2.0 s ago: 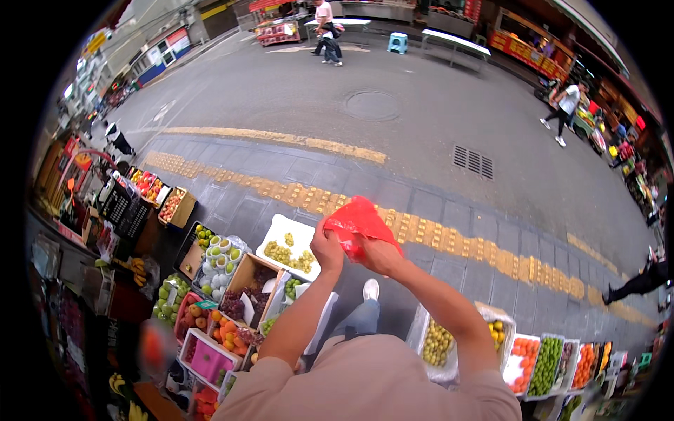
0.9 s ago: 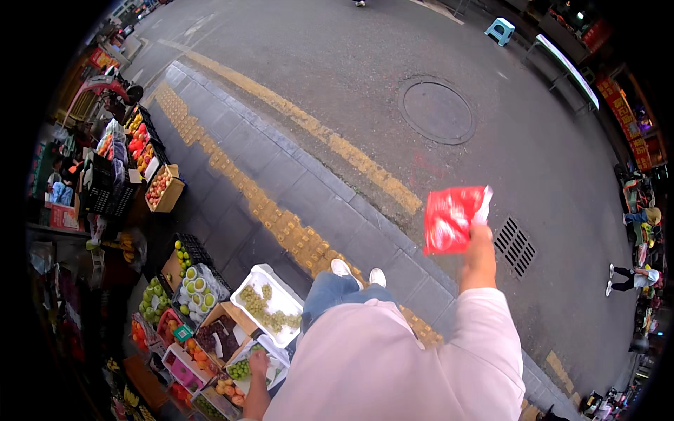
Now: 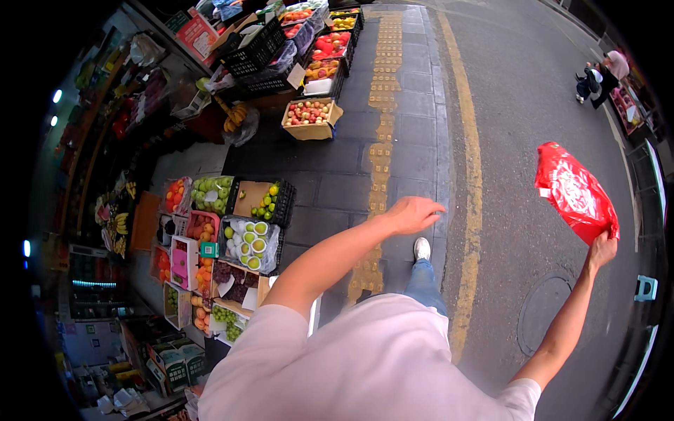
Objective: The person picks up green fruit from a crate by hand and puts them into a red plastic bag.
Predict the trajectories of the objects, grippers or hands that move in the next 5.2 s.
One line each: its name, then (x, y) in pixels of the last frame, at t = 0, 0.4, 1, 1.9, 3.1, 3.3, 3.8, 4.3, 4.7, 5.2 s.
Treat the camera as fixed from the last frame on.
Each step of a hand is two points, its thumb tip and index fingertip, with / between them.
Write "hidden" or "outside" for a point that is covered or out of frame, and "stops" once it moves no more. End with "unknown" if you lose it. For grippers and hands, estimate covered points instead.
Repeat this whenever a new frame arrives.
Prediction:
red plastic bag: (575, 194) (465, 116) (296, 69) (208, 81) (201, 50) (206, 39) (212, 38) stops
handful of green fruit: hidden hidden hidden hidden hidden (234, 63) (216, 39) (210, 44) stops
left hand: (431, 216)/(435, 207) (268, 335)/(267, 337) (282, 81)/(273, 81) (194, 92)/(193, 89) (189, 51)/(190, 52) (198, 42)/(198, 41) (208, 40)/(209, 38) stops
right hand: (603, 232)/(603, 229) (511, 261)/(513, 265) (305, 85)/(301, 82) (201, 84)/(202, 86) (232, 67)/(232, 64) (233, 64)/(235, 62) (216, 37)/(215, 40) (231, 53)/(235, 52) (226, 69)/(233, 68) (225, 64)/(227, 67)

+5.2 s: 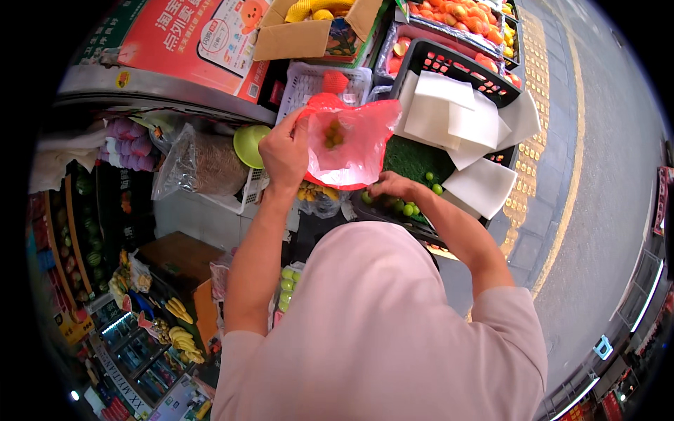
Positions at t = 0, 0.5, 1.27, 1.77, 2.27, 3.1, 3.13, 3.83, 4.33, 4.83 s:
red plastic bag: (348, 140) (349, 140) (352, 140) (351, 143) (352, 152) (357, 144) (355, 143) (312, 161) (310, 165) (318, 161)
handful of green fruit: (385, 197) (403, 184) (334, 142) (342, 171) hidden hidden hidden hidden hidden hidden
left hand: (307, 117)/(304, 107) (313, 114)/(308, 105) (319, 120)/(317, 108) (311, 121)/(311, 113) (315, 117)/(315, 109) (322, 131)/(319, 120) (320, 131)/(316, 120) (266, 138)/(263, 136) (259, 147)/(257, 143) (269, 143)/(267, 139)
right hand: (370, 192)/(369, 190) (404, 161)/(391, 170) (331, 152)/(327, 136) (353, 156)/(333, 142) (413, 137)/(403, 114) (342, 140)/(337, 143) (340, 139)/(335, 142) (399, 155)/(402, 156) (373, 192)/(374, 184) (412, 189)/(429, 178)

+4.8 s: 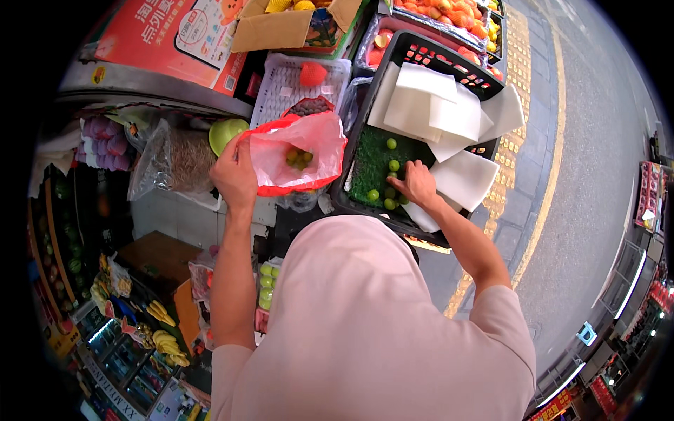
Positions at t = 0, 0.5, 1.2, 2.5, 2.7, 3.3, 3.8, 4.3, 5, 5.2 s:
red plastic bag: (295, 155) (300, 156) (308, 148) (318, 159) (318, 161) (320, 170) (310, 161) stops
handful of green fruit: (396, 196) (381, 197) (288, 167) (293, 169) (290, 187) (302, 184) (313, 181) (400, 148) stops
left hand: (245, 137)/(243, 133) (252, 136)/(251, 130) (274, 129)/(271, 120) (281, 141)/(279, 131) (282, 143)/(281, 134) (289, 153)/(288, 140) (269, 148)/(268, 140) (259, 138)/(258, 133) (259, 145)/(257, 137) (259, 146)/(258, 139)
right hand: (392, 181)/(408, 170) (382, 207)/(381, 194) (320, 130)/(300, 142) (304, 146)/(297, 156) (294, 173)/(295, 175) (295, 203)/(291, 198) (318, 161)/(302, 165) (404, 133)/(402, 140) (393, 182)/(389, 162) (386, 169)/(386, 157)

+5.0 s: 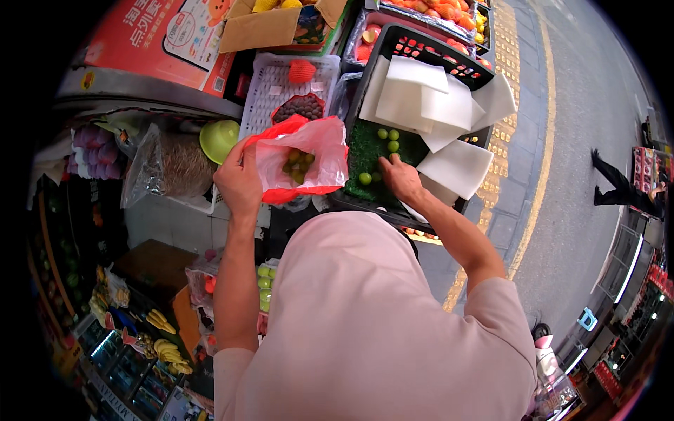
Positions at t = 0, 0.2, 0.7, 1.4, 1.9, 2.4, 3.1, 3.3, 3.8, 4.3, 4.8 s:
red plastic bag: (299, 159) (299, 158) (306, 156) (309, 158) (313, 158) (310, 153) (313, 149) stops
pair of green fruit: hidden (381, 160) (361, 155) (347, 144) (347, 129) hidden hidden hidden hidden hidden hidden
pair of green fruit: (370, 178) (370, 178) (370, 178) (370, 178) (370, 178) (367, 178) (310, 162) (317, 161) hidden hidden hidden
left hand: (251, 143)/(249, 136) (252, 145)/(250, 137) (263, 139)/(260, 131) (273, 138)/(268, 129) (278, 136)/(275, 127) (270, 138)/(267, 129) (280, 140)/(280, 129) (275, 144)/(275, 133) stops
right hand: (387, 176)/(383, 155) (380, 162)/(379, 150) (367, 145)/(347, 146) (355, 134)/(342, 140) (353, 134)/(348, 123) (367, 184)/(371, 173) (330, 165)/(323, 153) (324, 172)/(318, 153) (390, 154)/(402, 145) (393, 136)/(382, 144) (392, 139)/(376, 147)

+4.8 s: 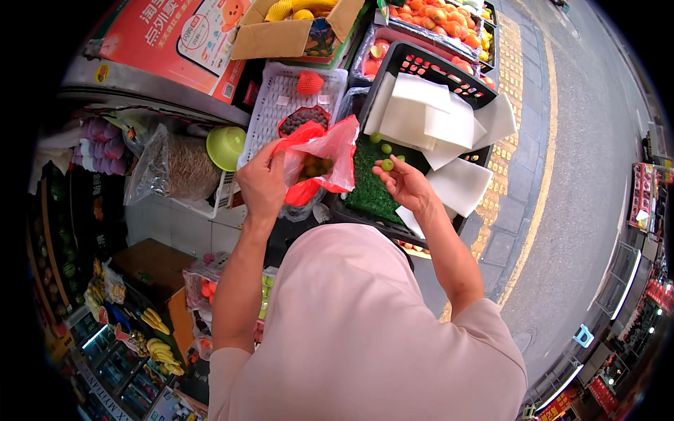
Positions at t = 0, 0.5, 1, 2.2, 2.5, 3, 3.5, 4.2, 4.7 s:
red plastic bag: (317, 160) (317, 159) (317, 160) (313, 161) (298, 174) (337, 291) (492, 396) (554, 313) (575, 219)
handful of green fruit: (385, 160) (399, 160) (387, 151) (371, 184) (395, 187) (402, 262) (450, 326) (520, 326) (570, 259)
left hand: (282, 149)/(280, 139) (280, 149)/(279, 140) (278, 149)/(276, 140) (262, 149)/(261, 141) (236, 164)/(235, 153) (289, 242)/(301, 221) (488, 376)/(506, 372) (554, 293)/(556, 288) (566, 206)/(565, 201)
right hand: (395, 155)/(379, 162) (348, 169)/(345, 177) (386, 154)/(392, 142) (362, 180)/(362, 176) (401, 177)/(383, 173) (413, 254)/(398, 236) (456, 322)/(454, 306) (523, 327)/(524, 315) (576, 259)/(572, 247)

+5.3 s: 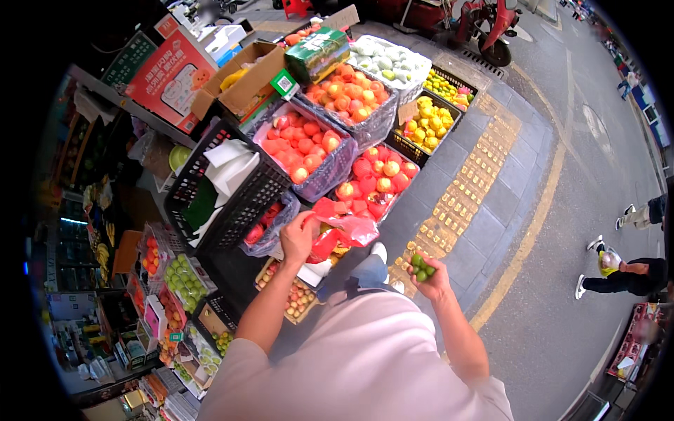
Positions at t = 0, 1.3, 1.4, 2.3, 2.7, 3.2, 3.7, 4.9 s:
red plastic bag: (340, 228) (338, 23) (333, 19) (298, 31) (296, 25) hidden hidden hidden
handful of green fruit: (421, 267) (447, 106) (447, 105) (451, 92) (430, 88) (381, 173) (330, 324) outside
left hand: (311, 218)/(311, 213) (312, 19)/(310, 20) (302, 6)/(300, 7) (305, 40)/(298, 42) (359, 81)/(357, 83) (445, 285)/(448, 286) (415, 315)/(417, 313) outside
right hand: (426, 258)/(419, 251) (444, 97)/(439, 100) (443, 97)/(438, 100) (447, 86)/(444, 88) (424, 82)/(421, 85) (369, 169)/(369, 177) (315, 324)/(321, 335) outside

